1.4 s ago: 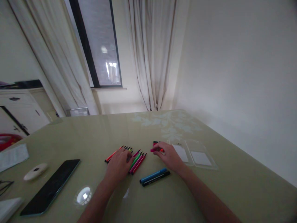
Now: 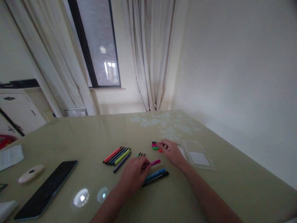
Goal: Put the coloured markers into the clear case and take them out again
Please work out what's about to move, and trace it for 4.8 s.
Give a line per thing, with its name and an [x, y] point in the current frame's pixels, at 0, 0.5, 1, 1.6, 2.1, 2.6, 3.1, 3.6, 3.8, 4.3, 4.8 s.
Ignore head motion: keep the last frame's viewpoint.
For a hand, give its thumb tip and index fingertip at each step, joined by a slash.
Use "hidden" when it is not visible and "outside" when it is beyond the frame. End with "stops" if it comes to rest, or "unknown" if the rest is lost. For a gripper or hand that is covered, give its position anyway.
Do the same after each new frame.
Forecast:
magenta marker: [149, 165] [150, 173] stops
bright green marker: [134, 162] [134, 162] [132, 159] [139, 156] [140, 156] [143, 157] [148, 170] stops
pink marker: [136, 163] [136, 163] [136, 163] hidden hidden hidden hidden [131, 157] [131, 154] [138, 155] [143, 157]
magenta marker cap: [157, 162] [160, 167] stops
bright green marker cap: [155, 149] [155, 151] [154, 153] [152, 149] [149, 152] [149, 154] [157, 165] stops
pink marker cap: [155, 146] [155, 146] [155, 146] [155, 146] [155, 146] [155, 146] [155, 146] [155, 151] [152, 149] [149, 150] [149, 154]
left hand: [150, 165]/[150, 167] [127, 150]/[128, 152] [130, 159]/[130, 161] [141, 156]/[141, 157] [141, 156]/[142, 157] [144, 156]/[145, 157] [147, 163]/[147, 166] [131, 158]/[130, 158] [134, 152]/[132, 155] [141, 155]/[140, 156] [146, 156]/[145, 159]
right hand: [157, 145]/[156, 146] [156, 152]/[155, 151] [157, 152]/[156, 153] [152, 149]/[152, 149] [152, 150]/[150, 151] [151, 153]/[150, 153] [157, 148]/[154, 148] [155, 150]/[155, 152] [152, 149]/[152, 150] [150, 149]/[150, 149] [149, 153]/[150, 154]

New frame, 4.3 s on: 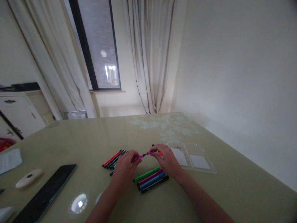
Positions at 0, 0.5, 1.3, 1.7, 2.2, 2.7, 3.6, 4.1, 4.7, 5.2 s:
pink marker: [137, 159] [142, 160] [145, 173] stops
red marker: [138, 168] [138, 168] [138, 168] [134, 159] [138, 157] [142, 157] hidden hidden hidden [140, 169]
pink marker cap: [149, 153] [149, 157] [155, 167] stops
red marker cap: [154, 147] [154, 147] [154, 152] [154, 153] [151, 152] [149, 154] hidden hidden hidden [148, 165]
left hand: [141, 159]/[139, 160] [145, 159]/[144, 162] [123, 153]/[124, 155] [133, 159]/[134, 161] [137, 158]/[138, 160] [140, 157]/[142, 158] [144, 164]/[145, 164] [146, 164]/[146, 166] [148, 163]/[146, 161] [141, 160]/[142, 161]
right hand: [150, 152]/[149, 152] [149, 157]/[149, 157] [157, 152]/[156, 151] [156, 152]/[155, 153] [152, 152]/[151, 153] [150, 153]/[148, 153] [145, 159]/[147, 160] [145, 159]/[149, 163] [145, 157]/[149, 162] [162, 152]/[163, 153]

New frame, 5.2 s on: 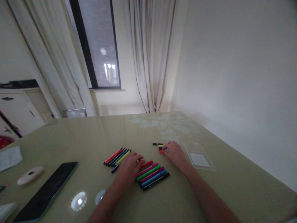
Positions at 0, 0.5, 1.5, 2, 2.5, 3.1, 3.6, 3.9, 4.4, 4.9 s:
orange marker: [113, 156] [114, 153] [143, 155] [144, 156] [144, 166] stops
dark green marker: [117, 157] [117, 157] [117, 157] [117, 157] [119, 155] [121, 152] [139, 153] [142, 153] [140, 158] [141, 164]
orange marker cap: [161, 152] [159, 150] [151, 153] [151, 152] [153, 161] stops
dark green marker cap: [155, 144] [155, 144] [155, 144] [155, 144] [154, 147] [152, 146] [151, 147] [151, 149] [147, 154] [149, 158]
left hand: [142, 158]/[143, 159] [110, 153]/[110, 156] [142, 155]/[145, 157] [142, 155]/[143, 158] [132, 154]/[134, 156] [119, 154]/[120, 154] [138, 156]/[138, 155] [140, 155]/[141, 155] [140, 158]/[141, 160] [120, 154]/[121, 156]
right hand: [162, 150]/[163, 151] [160, 151]/[159, 151] [152, 153]/[152, 153] [154, 147]/[153, 149] [156, 147]/[155, 147] [153, 147]/[152, 146] [150, 148]/[149, 148] [150, 150]/[148, 150] [160, 139]/[157, 140] [161, 149]/[162, 149]

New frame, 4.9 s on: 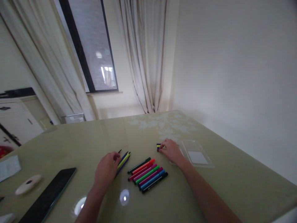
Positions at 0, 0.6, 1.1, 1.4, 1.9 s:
brown marker: [116, 155] [119, 151] [138, 153] [140, 154] [142, 155]
brown marker cap: [159, 150] [156, 146] [150, 147] [148, 150] [148, 151]
left hand: [119, 157]/[120, 158] [117, 153]/[118, 155] [135, 156]/[138, 154] [137, 156]/[140, 155] [139, 158]/[141, 157]
right hand: [160, 149]/[161, 149] [157, 147]/[156, 147] [151, 148]/[149, 148] [149, 149]/[147, 150] [150, 147]/[148, 147]

